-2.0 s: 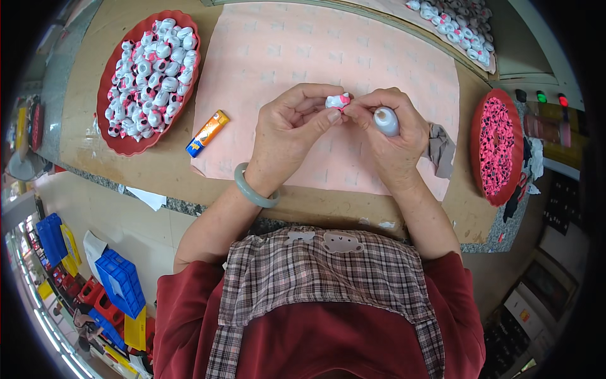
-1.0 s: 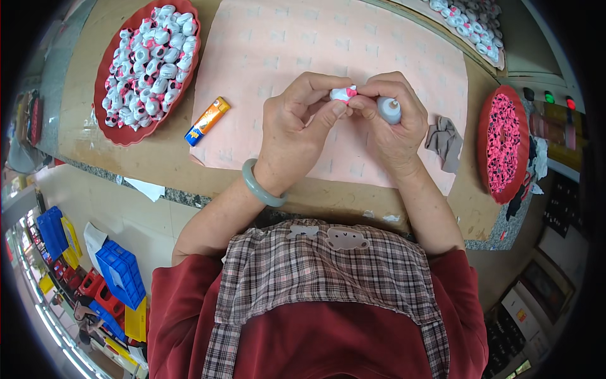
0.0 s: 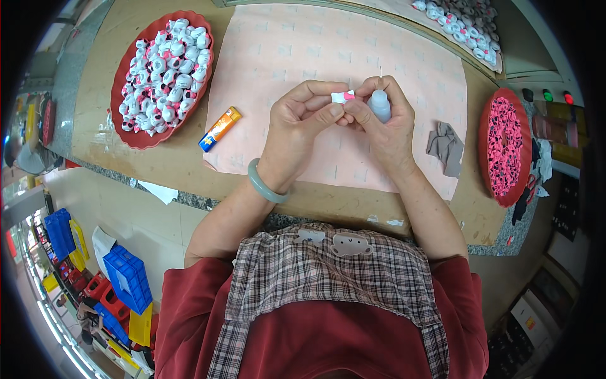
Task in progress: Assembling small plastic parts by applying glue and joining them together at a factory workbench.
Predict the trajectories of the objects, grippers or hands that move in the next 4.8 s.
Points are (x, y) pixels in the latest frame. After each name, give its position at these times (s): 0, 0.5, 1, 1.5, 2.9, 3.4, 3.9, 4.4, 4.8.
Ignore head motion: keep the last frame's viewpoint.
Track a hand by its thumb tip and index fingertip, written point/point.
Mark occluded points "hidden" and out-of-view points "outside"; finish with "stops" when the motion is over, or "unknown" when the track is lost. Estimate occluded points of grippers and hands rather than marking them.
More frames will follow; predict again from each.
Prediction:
small glue bottle with needle tip: (380, 105) (383, 109) (387, 105) (402, 103) (400, 107) (381, 99) (380, 109) (379, 107) (372, 107)
right hand: (348, 101)/(358, 92) (352, 105)/(357, 97) (356, 97)/(359, 96) (392, 87)/(376, 85) (376, 98)/(370, 95) (356, 98)/(353, 95) (351, 108)/(350, 102) (351, 107)/(350, 101) (346, 114)/(348, 107)

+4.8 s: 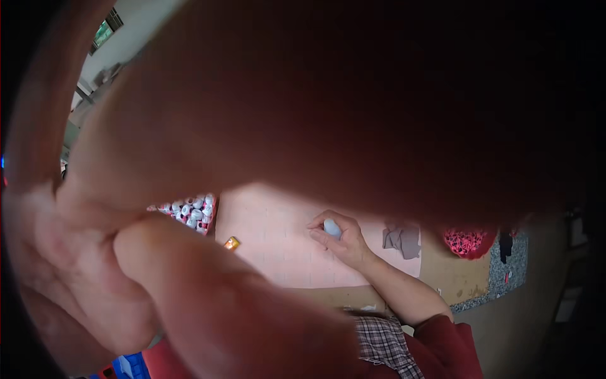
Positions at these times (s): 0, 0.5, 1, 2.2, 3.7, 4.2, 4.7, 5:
small glue bottle with needle tip: (332, 228) (337, 235) (362, 220) hidden hidden hidden (436, 247) (399, 232)
right hand: (314, 238)/(315, 232) (316, 239)/(319, 236) (341, 223)/(339, 211) unknown

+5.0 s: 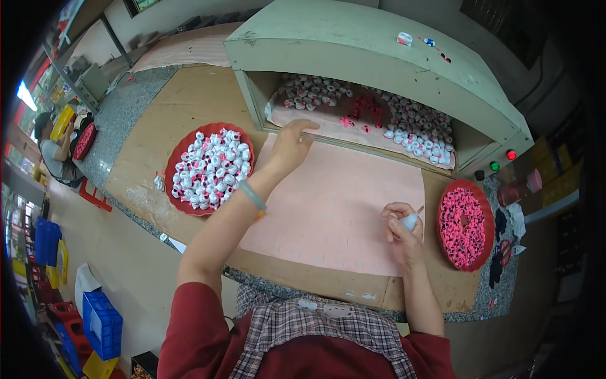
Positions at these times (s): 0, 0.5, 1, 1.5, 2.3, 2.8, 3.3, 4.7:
small glue bottle with needle tip: (407, 225) (395, 229) (391, 233) (388, 234) stops
small pile of pink toy sunglasses: (364, 112) (364, 112) (364, 112) (364, 112) (364, 112) (364, 112) (374, 111) (360, 124)
left hand: (310, 135)/(315, 125) (339, 92)/(339, 84) (328, 83)/(329, 64) (331, 73)/(324, 53) (331, 79)/(333, 75) (349, 211)/(358, 198) (363, 130)/(373, 119) (320, 119)/(336, 112)
right hand: (392, 222)/(390, 207) (379, 229)/(378, 218) (372, 233)/(371, 222) (370, 237)/(368, 226) (366, 237)/(363, 227) stops

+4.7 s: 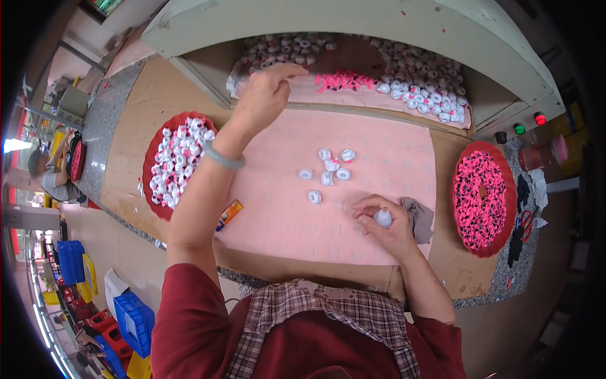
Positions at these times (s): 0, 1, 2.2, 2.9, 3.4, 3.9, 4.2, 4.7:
small glue bottle with needle tip: (383, 218) (391, 214) (390, 215) (380, 231) (378, 228) (374, 228) (372, 227) (368, 226)
white toy cat head with pink bow: (306, 174) (300, 194) (311, 211) (313, 211) (312, 210) stops
left hand: (287, 86)/(304, 73) (288, 197)/(303, 180) (300, 216)/(311, 188) (303, 217)/(315, 196) unknown
right hand: (360, 218)/(355, 207) (389, 207)/(387, 183) (387, 221)/(403, 183) (378, 239)/(396, 200) (374, 233)/(390, 201) (370, 233)/(384, 201) unknown

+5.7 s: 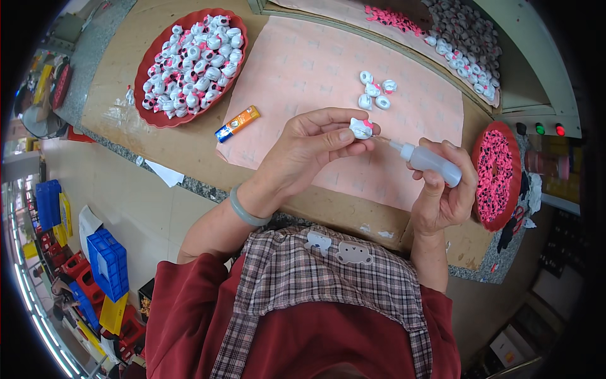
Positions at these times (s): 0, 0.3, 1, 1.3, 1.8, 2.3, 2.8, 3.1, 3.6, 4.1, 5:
small glue bottle with needle tip: (433, 165) (432, 163) (435, 165) (434, 164) (432, 162) (426, 160) (431, 135) (439, 115) (430, 66) (419, 30) (424, 34)
white toy cat head with pink bow: (361, 128) (360, 128) (359, 128) (359, 128) (356, 126) (357, 127) (351, 110) (352, 107) (338, 100) (341, 101) hidden
right hand: (424, 170)/(446, 145) (424, 168)/(445, 143) (427, 169)/(448, 145) (428, 169)/(448, 145) (428, 167)/(448, 141) (425, 161)/(440, 135) (421, 133)/(431, 122) (417, 112)/(423, 103) (414, 63)/(416, 60) (411, 33)/(414, 29) (409, 35)/(415, 36)

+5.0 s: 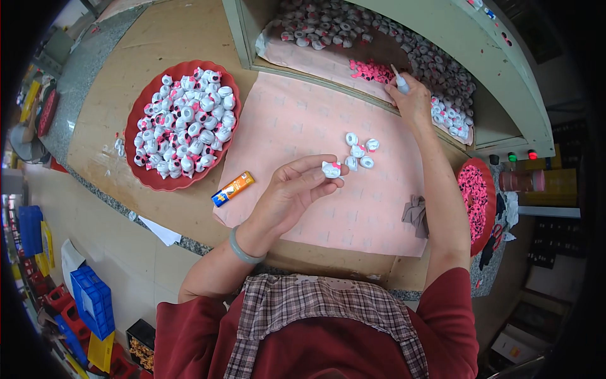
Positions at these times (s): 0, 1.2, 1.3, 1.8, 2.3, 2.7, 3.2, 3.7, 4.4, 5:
small glue bottle with needle tip: (402, 84) (386, 188) (384, 189) (377, 197) (377, 195) (374, 191) (385, 181) (391, 190) (397, 204) (391, 202)
white toy cat head with pink bow: hidden (344, 182) (344, 182) (342, 185) (345, 185) (344, 180) (356, 169) (363, 181) (369, 192) (362, 198)
tiny pink toy sunglasses: hidden (348, 189) (348, 188) (346, 190) (347, 191) hidden hidden hidden hidden (362, 202)
right hand: (389, 87)/(394, 86) (357, 190)/(364, 186) (356, 190)/(363, 185) (350, 192)/(360, 185) (351, 191)/(360, 182) (349, 187)/(357, 178) (359, 175)/(365, 167) (368, 182)/(371, 175) (374, 193)/(377, 194) (373, 197)/(371, 196)

